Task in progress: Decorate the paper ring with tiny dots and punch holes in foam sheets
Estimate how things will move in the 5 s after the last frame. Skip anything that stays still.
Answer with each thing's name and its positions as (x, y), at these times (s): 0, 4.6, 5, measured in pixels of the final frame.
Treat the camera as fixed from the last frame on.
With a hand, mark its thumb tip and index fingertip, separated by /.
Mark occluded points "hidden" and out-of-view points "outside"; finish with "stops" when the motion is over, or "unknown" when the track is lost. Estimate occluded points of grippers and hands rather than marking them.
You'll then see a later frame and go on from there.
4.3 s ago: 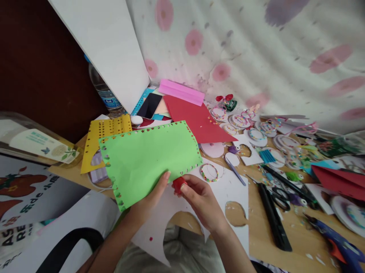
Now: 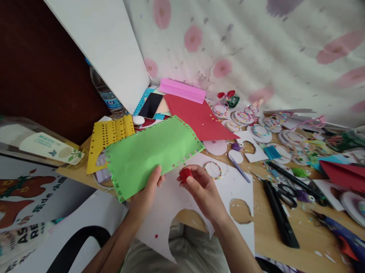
green sheet with punched edges: (152, 156) (162, 154) (163, 157)
left hand: (160, 166)/(159, 186) (175, 171)/(173, 167) (176, 170)/(173, 166)

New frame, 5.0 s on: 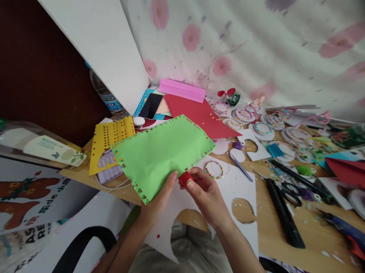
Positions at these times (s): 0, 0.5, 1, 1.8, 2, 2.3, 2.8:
green sheet with punched edges: (163, 157) (162, 157) (157, 158) (154, 156) (156, 158) (157, 157) (171, 155)
left hand: (176, 170)/(174, 166) (177, 172)/(174, 167) (172, 177)/(178, 177) (170, 176)/(174, 176) (174, 173)/(172, 170) (180, 176)/(178, 173) (177, 175)/(172, 164)

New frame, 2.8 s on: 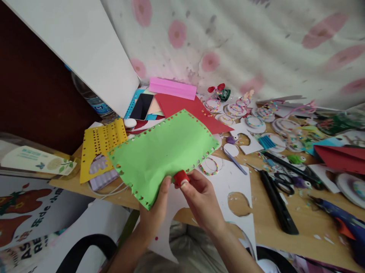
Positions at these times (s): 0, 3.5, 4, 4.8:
green sheet with punched edges: (163, 155) (162, 151) (148, 148) (150, 149)
small red craft punch: (181, 179) (168, 178) (179, 168) (187, 167)
left hand: (169, 176)/(165, 165) (145, 162)/(151, 154) (134, 159)/(127, 148) (139, 158)/(142, 150)
right hand: (181, 184)/(180, 180) (169, 179)/(166, 178) (178, 173)/(175, 163) (194, 161)/(184, 163)

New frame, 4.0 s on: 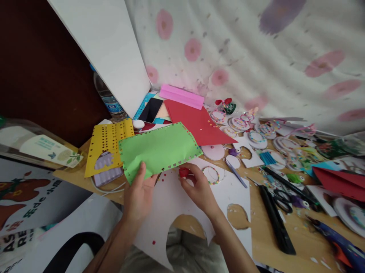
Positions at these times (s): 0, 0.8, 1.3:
green sheet with punched edges: (158, 150) (159, 151) (164, 158)
small red craft punch: (184, 173) (193, 172) (194, 177)
left hand: (144, 159)/(138, 148) (150, 158)/(150, 151) (169, 176)/(164, 178)
right hand: (181, 178)/(180, 167) (200, 168)/(190, 169) (199, 180)/(194, 170)

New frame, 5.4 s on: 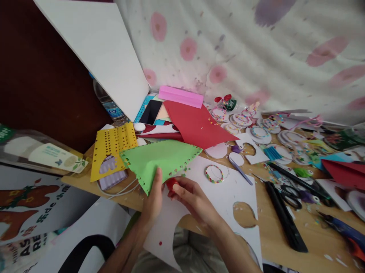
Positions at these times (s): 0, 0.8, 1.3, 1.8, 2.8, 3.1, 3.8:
green sheet with punched edges: hidden hidden (180, 156) (164, 154) (168, 153) (164, 155) (169, 156)
small red craft punch: (172, 185) (191, 182) (198, 179) (184, 191) (186, 191) (188, 190) (189, 191)
right hand: (175, 183)/(169, 184) (192, 173)/(186, 180) (198, 171)/(194, 179) (181, 197)/(181, 188) (187, 197)/(184, 190) (185, 197)/(185, 186) (186, 203)/(186, 196)

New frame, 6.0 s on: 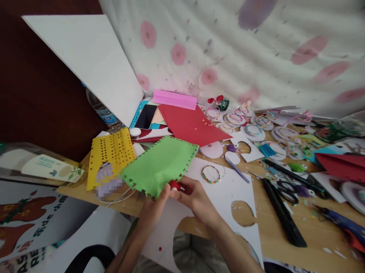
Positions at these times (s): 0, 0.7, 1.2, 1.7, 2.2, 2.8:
green sheet with punched edges: hidden (136, 169) (131, 171) (130, 173) (144, 169) (148, 166)
small red craft punch: (175, 187) (186, 180) (187, 171) (186, 174) (181, 181) (189, 180)
right hand: (169, 195)/(172, 193) (180, 170)/(179, 170) (178, 171)/(179, 171) (177, 171)/(177, 173) (174, 168)/(174, 175) (182, 176)/(178, 172)

